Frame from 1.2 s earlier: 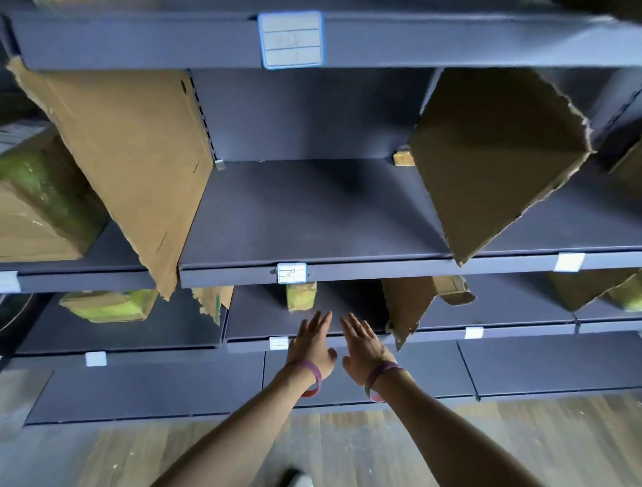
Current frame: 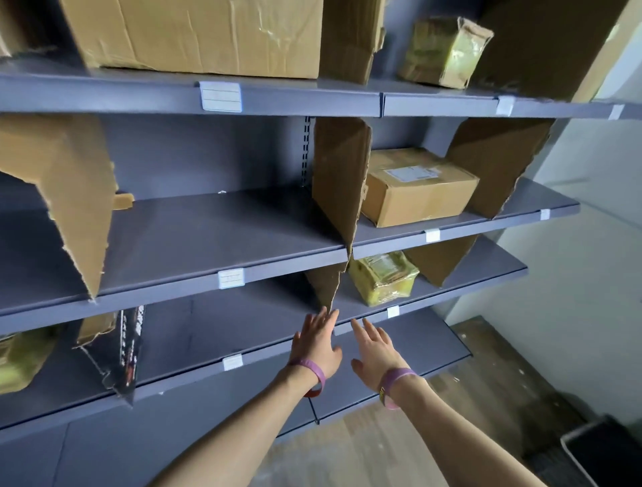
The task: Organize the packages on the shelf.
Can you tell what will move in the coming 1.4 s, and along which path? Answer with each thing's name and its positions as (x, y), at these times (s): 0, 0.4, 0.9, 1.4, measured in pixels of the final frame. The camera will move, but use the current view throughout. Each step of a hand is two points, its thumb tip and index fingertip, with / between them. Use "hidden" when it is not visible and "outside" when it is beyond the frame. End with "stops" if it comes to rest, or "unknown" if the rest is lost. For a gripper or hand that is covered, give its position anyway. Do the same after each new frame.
left hand: (335, 341)/(335, 305) (370, 314)/(367, 285) (395, 295)/(386, 273) (402, 293)/(387, 274)
right hand: (354, 356)/(353, 314) (386, 311)/(381, 278) (407, 294)/(396, 270) (428, 289)/(411, 268)

